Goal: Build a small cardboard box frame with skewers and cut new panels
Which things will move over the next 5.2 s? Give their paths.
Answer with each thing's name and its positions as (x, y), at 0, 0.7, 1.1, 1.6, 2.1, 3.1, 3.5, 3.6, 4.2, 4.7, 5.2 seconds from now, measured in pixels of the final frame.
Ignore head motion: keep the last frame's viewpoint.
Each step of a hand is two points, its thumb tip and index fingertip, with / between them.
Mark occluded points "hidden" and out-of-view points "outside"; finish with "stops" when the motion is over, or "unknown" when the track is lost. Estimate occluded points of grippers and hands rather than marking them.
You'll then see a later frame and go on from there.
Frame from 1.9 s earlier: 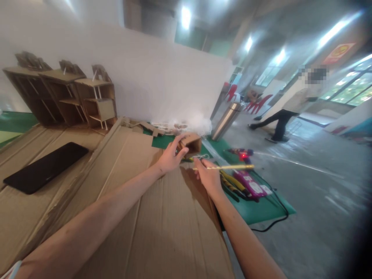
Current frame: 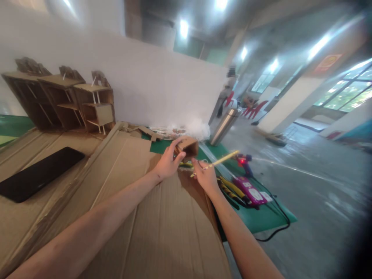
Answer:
yellow pencil: (215, 164) (218, 167) (219, 170) (220, 171) (242, 188) (230, 189) (228, 188) (239, 202) (265, 242) (234, 216) (234, 217)
small cardboard box: (188, 146) (189, 147) (189, 147) (189, 147) (207, 164) (205, 175) (206, 175) stops
left hand: (186, 153)/(182, 139) (185, 152)/(182, 139) (185, 153)/(182, 139) (185, 153)/(183, 139) (200, 175)/(203, 156) (196, 187)/(210, 163) (194, 186)/(209, 162) stops
right hand: (193, 157)/(196, 173) (194, 162)/(198, 178) (195, 166)/(199, 181) (194, 165)/(199, 181) (225, 161)/(220, 155) (211, 168)/(212, 163) (217, 168)/(218, 162) (231, 173)/(225, 170) (230, 192)/(224, 204) (202, 188)/(203, 201) (206, 187)/(206, 201)

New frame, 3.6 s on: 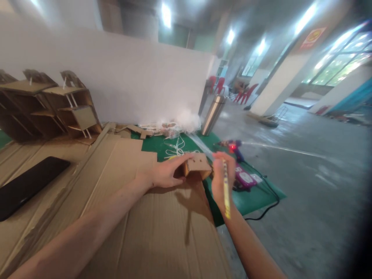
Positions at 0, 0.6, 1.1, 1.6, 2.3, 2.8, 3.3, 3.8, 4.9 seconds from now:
yellow pencil: (226, 190) (250, 225) (223, 203) (223, 205) (225, 211) (224, 212) (236, 218) (213, 210) (211, 210)
small cardboard box: (198, 166) (198, 167) (197, 166) (197, 167) (198, 167) (197, 167) (191, 154) (162, 141) (165, 147)
left hand: (183, 179)/(195, 155) (182, 180)/(196, 155) (184, 180)/(195, 155) (183, 180)/(194, 155) (183, 180)/(194, 155) (183, 180)/(195, 155) (180, 167)/(185, 143) (157, 153)/(154, 133) (158, 146)/(154, 146)
right hand: (217, 162)/(212, 160) (217, 182)/(212, 193) (191, 180)/(194, 193) (194, 180)/(197, 193) (197, 181)/(200, 193) (199, 180)/(202, 193) (212, 181)/(209, 188) (202, 182)/(201, 179) (202, 183)/(202, 177)

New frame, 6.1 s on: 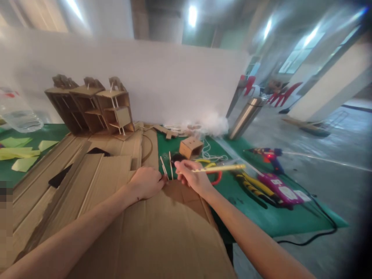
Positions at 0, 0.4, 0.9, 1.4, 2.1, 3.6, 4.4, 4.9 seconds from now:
yellow pencil: (213, 169) (205, 168) (202, 166) (202, 166) (211, 181) (209, 179) (220, 198) (219, 197)
right hand: (178, 161)/(179, 176) (172, 167)/(184, 180) (175, 169)/(184, 181) (173, 168)/(186, 181) (180, 173)/(192, 187) (185, 174)/(194, 189) (183, 186)/(195, 204) (183, 188)/(194, 205)

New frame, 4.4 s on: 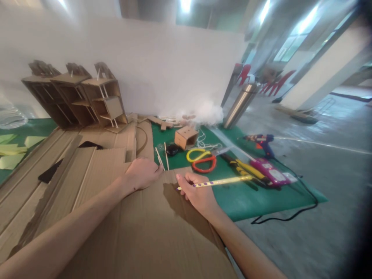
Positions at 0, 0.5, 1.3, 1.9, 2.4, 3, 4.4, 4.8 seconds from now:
yellow pencil: (214, 183) (213, 183) (228, 189) (216, 188) (254, 207) (221, 187) (224, 190) (222, 191)
right hand: (178, 175)/(190, 191) (178, 177)/(189, 192) (190, 173)/(189, 193) (179, 181)/(191, 198) (211, 174)/(202, 188) (182, 178)/(194, 196) (186, 180)/(194, 196) (185, 181)/(193, 197)

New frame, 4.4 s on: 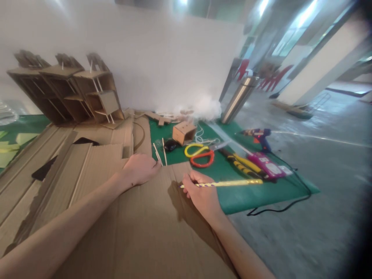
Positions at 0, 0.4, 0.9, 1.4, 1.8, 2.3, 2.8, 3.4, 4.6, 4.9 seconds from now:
yellow pencil: (221, 184) (219, 185) (218, 185) (230, 184) (233, 194) (223, 193) (234, 198) (248, 235) (207, 160) (221, 159)
large cardboard sheet: (119, 220) (120, 220) (120, 220) (120, 219) (120, 219) (120, 219) (119, 219) (119, 208) (193, 203) (186, 188)
left hand: (161, 161)/(150, 170) (161, 161)/(150, 170) (161, 161)/(150, 170) (161, 161)/(150, 171) (161, 161)/(150, 171) (161, 161)/(150, 171) (161, 161)/(149, 171) (158, 143)/(145, 156) unknown
right hand: (183, 174)/(191, 190) (182, 175)/(191, 191) (182, 178)/(191, 194) (191, 169)/(197, 189) (196, 173)/(190, 194) (186, 177)/(192, 198) (195, 175)/(200, 196) (220, 194)/(215, 190) (189, 143)/(190, 148) (183, 139)/(176, 150)

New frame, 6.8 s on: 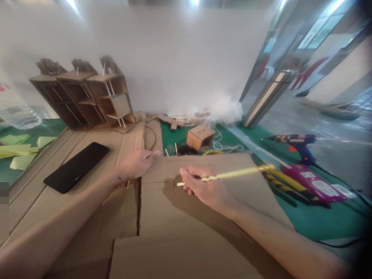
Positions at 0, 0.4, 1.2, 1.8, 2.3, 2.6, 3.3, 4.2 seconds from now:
yellow pencil: (226, 175) (225, 175) (227, 177) (225, 171) (223, 172) (223, 171) (223, 171) (220, 164)
right hand: (180, 169)/(190, 188) (179, 169)/(190, 187) (180, 166)/(190, 185) (182, 160)/(185, 175) (182, 160)/(188, 178) (182, 159)/(187, 176) (182, 159)/(188, 177) (191, 149)/(188, 167)

